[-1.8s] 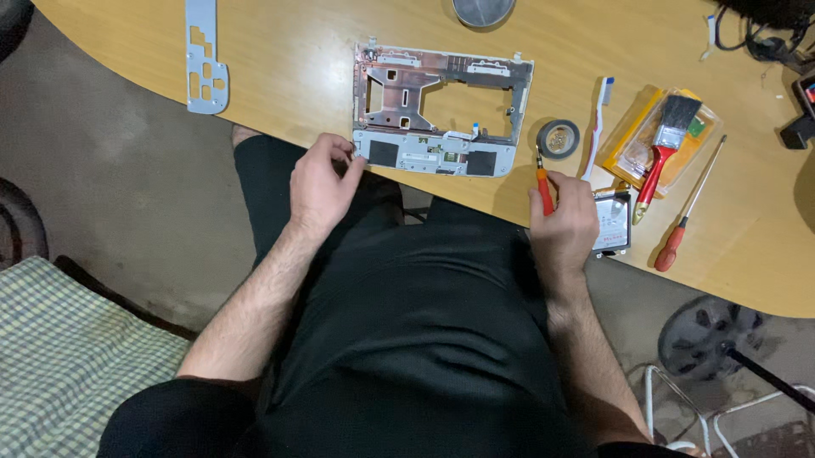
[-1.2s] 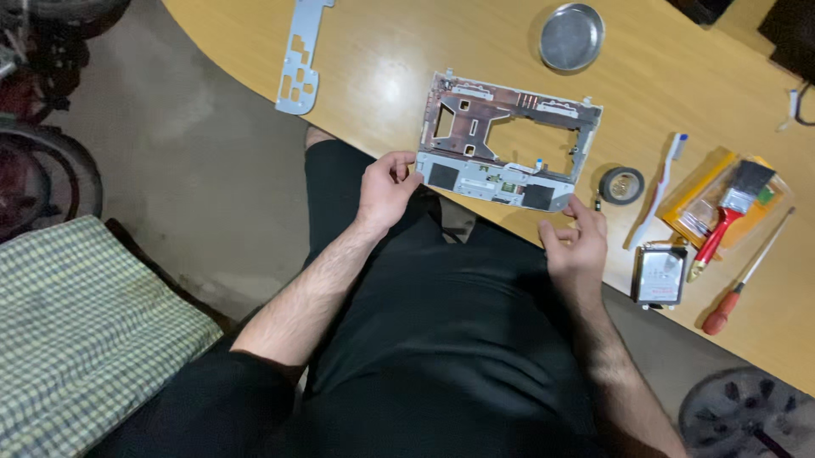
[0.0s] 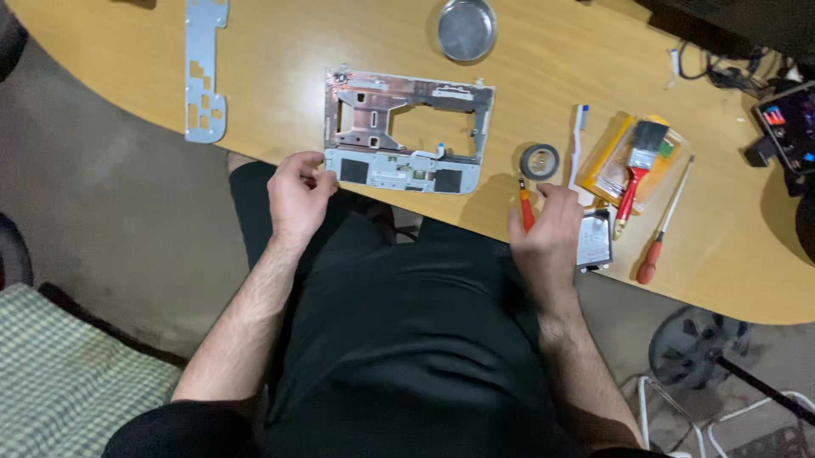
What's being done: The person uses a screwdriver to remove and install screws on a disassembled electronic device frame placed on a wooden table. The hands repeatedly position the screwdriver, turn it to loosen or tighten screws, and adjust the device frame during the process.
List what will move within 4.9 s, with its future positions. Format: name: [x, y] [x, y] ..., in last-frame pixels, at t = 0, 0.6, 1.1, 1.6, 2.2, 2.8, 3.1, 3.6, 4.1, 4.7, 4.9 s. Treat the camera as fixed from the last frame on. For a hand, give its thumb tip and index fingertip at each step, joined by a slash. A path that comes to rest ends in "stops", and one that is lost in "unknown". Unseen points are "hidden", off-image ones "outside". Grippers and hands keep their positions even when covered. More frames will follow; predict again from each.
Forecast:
short orange screwdriver: [526, 207] [544, 209] [563, 210] [591, 202] [588, 172] [599, 169] [595, 175] [531, 187] [546, 191] [546, 194] [541, 197]
left hand: [328, 175]/[320, 158] [347, 183]/[343, 172] [463, 224]/[478, 197] [467, 232]/[483, 190] [471, 231]/[481, 192] [472, 230]/[481, 192] [486, 208]/[490, 189] [497, 198]/[509, 185] [492, 198]/[494, 194] [489, 195]/[492, 193] [486, 194]/[488, 192]
right hand: [512, 210]/[536, 184] [535, 213]/[551, 199] [588, 203]/[572, 198] [580, 192]/[576, 192] [575, 162]/[591, 162] [589, 153]/[594, 159] [605, 165]/[596, 167] [545, 175]/[517, 190] [550, 179]/[545, 183] [537, 184]/[550, 184] [527, 185]/[544, 187]

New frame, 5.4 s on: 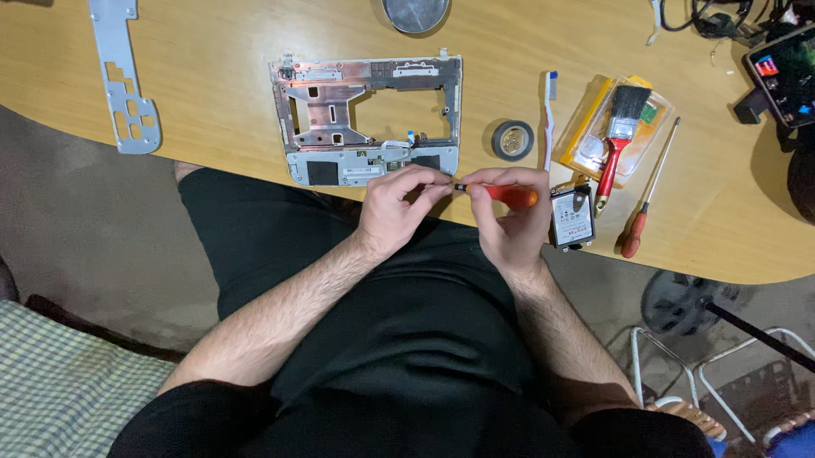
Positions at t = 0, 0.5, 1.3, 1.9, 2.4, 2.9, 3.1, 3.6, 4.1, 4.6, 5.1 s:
silver and copper laptop frame: [369, 122] [369, 122] [367, 121] [366, 121] [367, 120] [363, 123] [362, 122] [361, 122] [361, 122] [339, 127] [346, 122]
short orange screwdriver: [499, 193] [509, 168] [488, 156] [487, 157] [480, 156] [456, 148] [454, 148] [450, 149] [456, 147] [440, 164] [443, 166]
left hand: [446, 184]/[449, 182] [443, 193]/[441, 187] [438, 184]/[443, 168] [437, 185]/[442, 170] [440, 186]/[446, 168] [441, 188]/[445, 167] [430, 197]/[437, 170] [422, 242]/[419, 207] [425, 241]/[424, 206] [431, 234]/[429, 194] [424, 235]/[424, 194]
right hand: [472, 181]/[495, 180] [492, 160]/[511, 158] [472, 150]/[489, 143] [470, 151]/[489, 143] [460, 154]/[477, 148] [458, 148]/[483, 152] [461, 152]/[474, 144] [458, 142]/[478, 136] [446, 155]/[477, 156] [444, 154]/[474, 152] [444, 172]/[453, 164]

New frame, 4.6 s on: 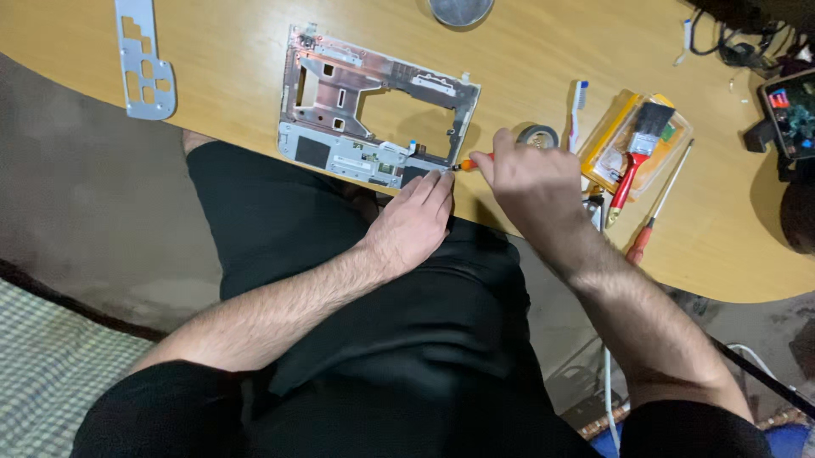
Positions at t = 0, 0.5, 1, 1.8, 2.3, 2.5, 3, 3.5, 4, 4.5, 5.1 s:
silver and copper laptop frame: [376, 114] [383, 110] [382, 110] [381, 107] [379, 106] [380, 106] [379, 105] [385, 109] [398, 113] stops
short orange screwdriver: [472, 163] [473, 164] [478, 164] [471, 162] [465, 158] [468, 157] [464, 158] [485, 163] [578, 195] [579, 154] [598, 153]
left hand: [446, 231]/[450, 191] [439, 231]/[445, 191] [442, 211]/[451, 183] [440, 207]/[447, 184] [444, 204]/[446, 187] [445, 204]/[447, 185] [444, 203]/[448, 183] [436, 234]/[450, 182] [454, 220]/[468, 170] stops
right hand: [478, 153]/[508, 154] [473, 171]/[483, 164] [475, 173]/[479, 164] [465, 164]/[479, 151] [464, 160]/[494, 163] [476, 155]/[499, 160] [468, 159]/[491, 163] [476, 165]/[492, 157] [562, 184]/[576, 181] [563, 148]/[581, 144] [581, 147]/[601, 143]

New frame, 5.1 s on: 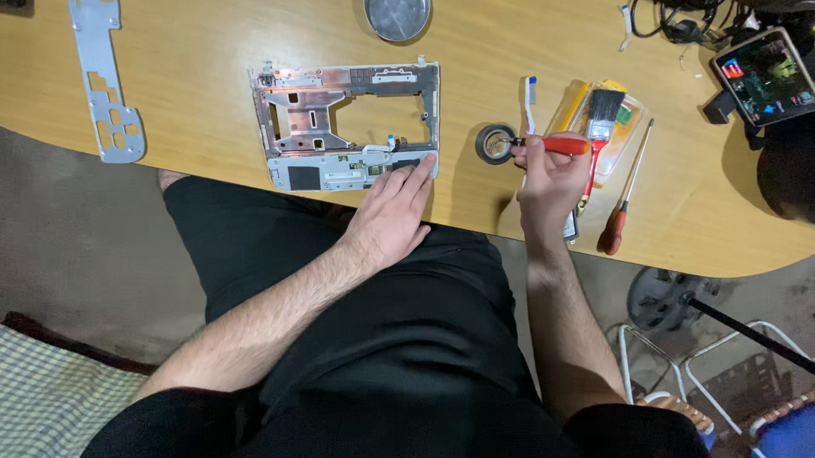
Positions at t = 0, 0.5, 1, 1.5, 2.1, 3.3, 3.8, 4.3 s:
silver and copper laptop frame: [348, 127] [347, 128] [347, 128] [348, 132] [327, 128] [329, 122] stops
short orange screwdriver: [551, 145] [548, 146] [539, 152] [428, 167] [318, 158] [315, 162] [310, 164] [259, 174]
left hand: [425, 227]/[429, 177] [424, 228]/[430, 176] [428, 229]/[433, 177] [326, 202]/[321, 207] [274, 191]/[263, 179] [296, 200]/[275, 170] [297, 198]/[277, 171] [305, 204]/[287, 176]
right hand: [534, 141]/[553, 136] [529, 142]/[552, 136] [539, 148]/[538, 152] [415, 168]/[430, 155] [299, 161]/[312, 150] [295, 166]/[308, 154] [288, 168]/[303, 151] [257, 177]/[269, 176]

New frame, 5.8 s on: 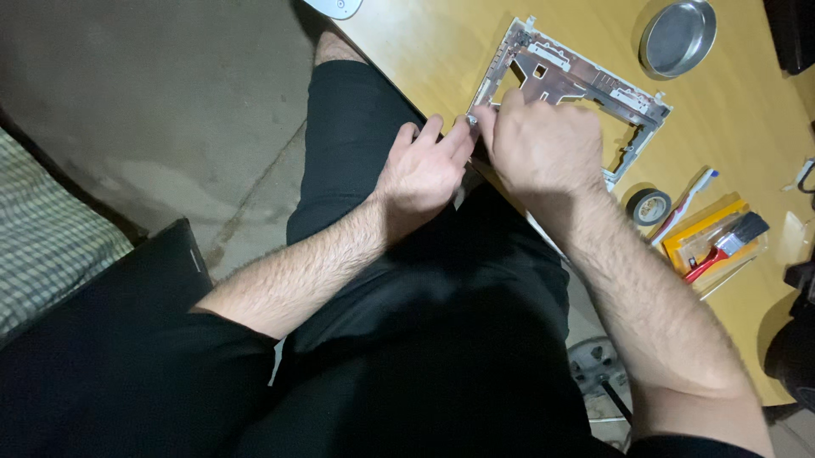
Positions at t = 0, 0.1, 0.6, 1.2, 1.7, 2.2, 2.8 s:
right hand: [489, 113]/[517, 119] [487, 117]/[514, 99] [489, 123]/[519, 130] [496, 111]/[527, 120] [486, 121]/[515, 127] [504, 121]/[517, 113] [475, 125]/[504, 121]

